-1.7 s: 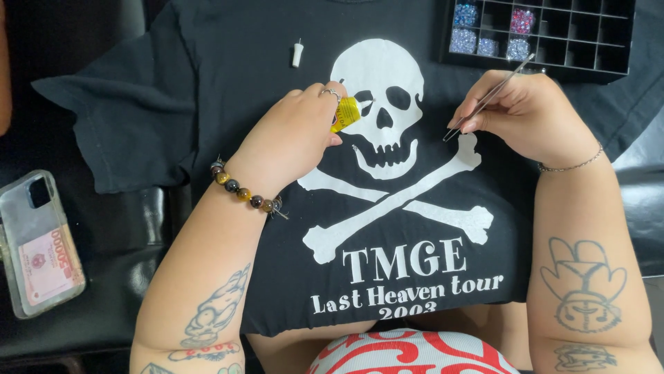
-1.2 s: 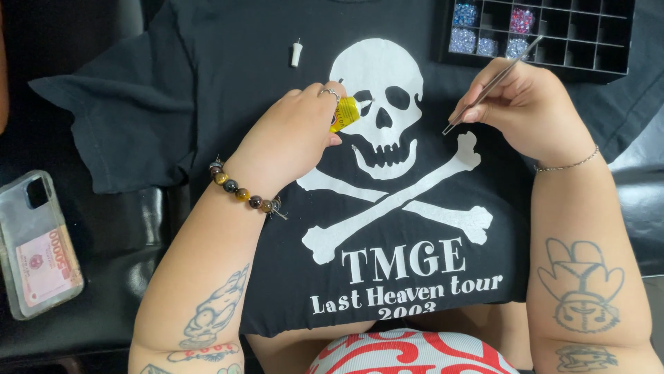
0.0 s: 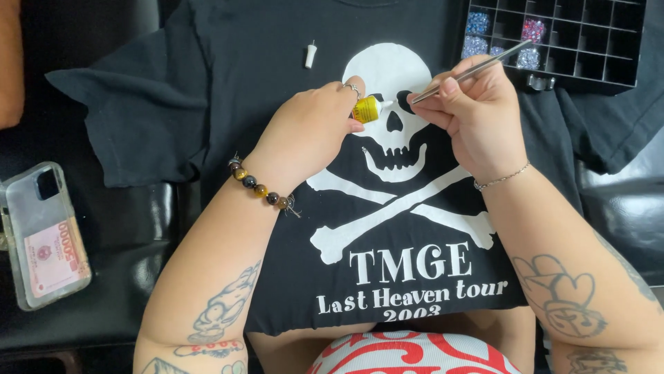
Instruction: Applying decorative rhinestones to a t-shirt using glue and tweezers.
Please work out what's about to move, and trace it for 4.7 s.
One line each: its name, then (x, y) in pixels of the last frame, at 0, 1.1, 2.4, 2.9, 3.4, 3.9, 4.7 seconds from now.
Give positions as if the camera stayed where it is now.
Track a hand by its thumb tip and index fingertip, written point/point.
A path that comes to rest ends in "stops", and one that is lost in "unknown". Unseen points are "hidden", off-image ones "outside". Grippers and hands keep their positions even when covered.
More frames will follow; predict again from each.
yellow glue tube: (364, 109) (366, 106) (379, 111) (378, 112) (378, 112) (377, 110) (368, 100)
metal tweezers: (470, 72) (487, 66) (487, 73) (485, 74) (487, 76) (486, 74) (481, 74)
left hand: (352, 123)/(350, 111) (357, 119)/(356, 107) (343, 121)/(375, 106) (338, 122)/(377, 104) (337, 123)/(378, 102) (343, 120)/(375, 108) (343, 116)/(361, 101)
right hand: (443, 79)/(454, 76) (449, 77)/(469, 69) (443, 85)/(468, 76) (441, 87)/(466, 77) (443, 88)/(467, 80) (442, 87)/(467, 77) (437, 88)/(458, 80)

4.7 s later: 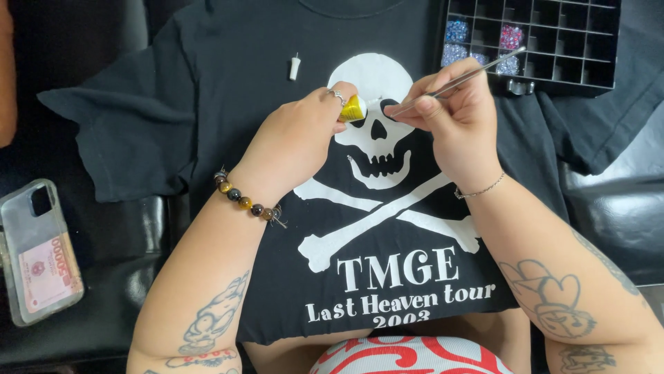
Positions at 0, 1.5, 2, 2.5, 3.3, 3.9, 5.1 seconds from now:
yellow glue tube: (351, 109) (344, 109) (345, 109) (346, 109) (344, 110) (338, 113) (332, 109)
metal tweezers: (456, 82) (383, 140) (385, 138) (384, 137) (393, 123) (410, 91) (408, 92)
left hand: (327, 126)/(344, 111) (354, 117)/(337, 109) (353, 117)/(341, 109) (355, 121)/(340, 112) (355, 121)/(337, 111) (337, 161)/(336, 105) (344, 162)/(330, 98)
right hand: (416, 96)/(435, 89) (361, 151)/(362, 151) (362, 151)/(364, 149) (362, 152)/(365, 150) (364, 143)/(369, 139) (382, 110)/(396, 93) (380, 112)/(393, 97)

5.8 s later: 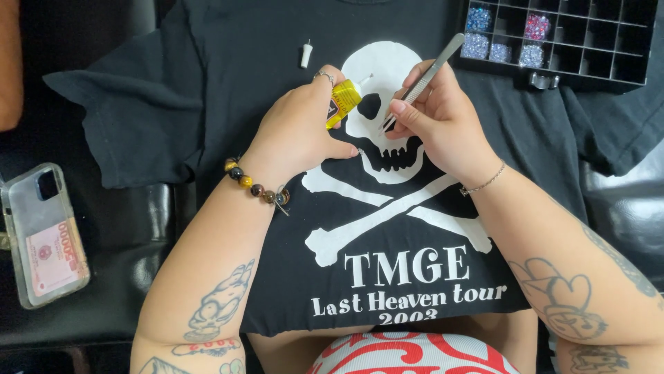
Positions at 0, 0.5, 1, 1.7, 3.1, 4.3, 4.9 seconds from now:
metal tweezers: (423, 82) (423, 83) (416, 88) (406, 101) (404, 107) stops
right hand: (392, 104)/(407, 88) (391, 105)/(405, 91) (386, 112)/(401, 97) (381, 125)/(392, 110) (376, 131)/(392, 114) stops

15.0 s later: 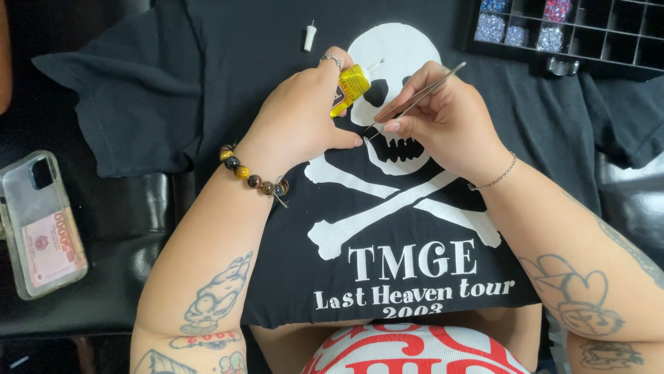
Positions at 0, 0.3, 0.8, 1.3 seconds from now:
metal tweezers: (416, 100) (419, 102) (434, 136) (430, 131)
right hand: (384, 124)/(400, 112) (385, 126)/(404, 112) (399, 159)/(423, 147) (394, 153)/(421, 143)

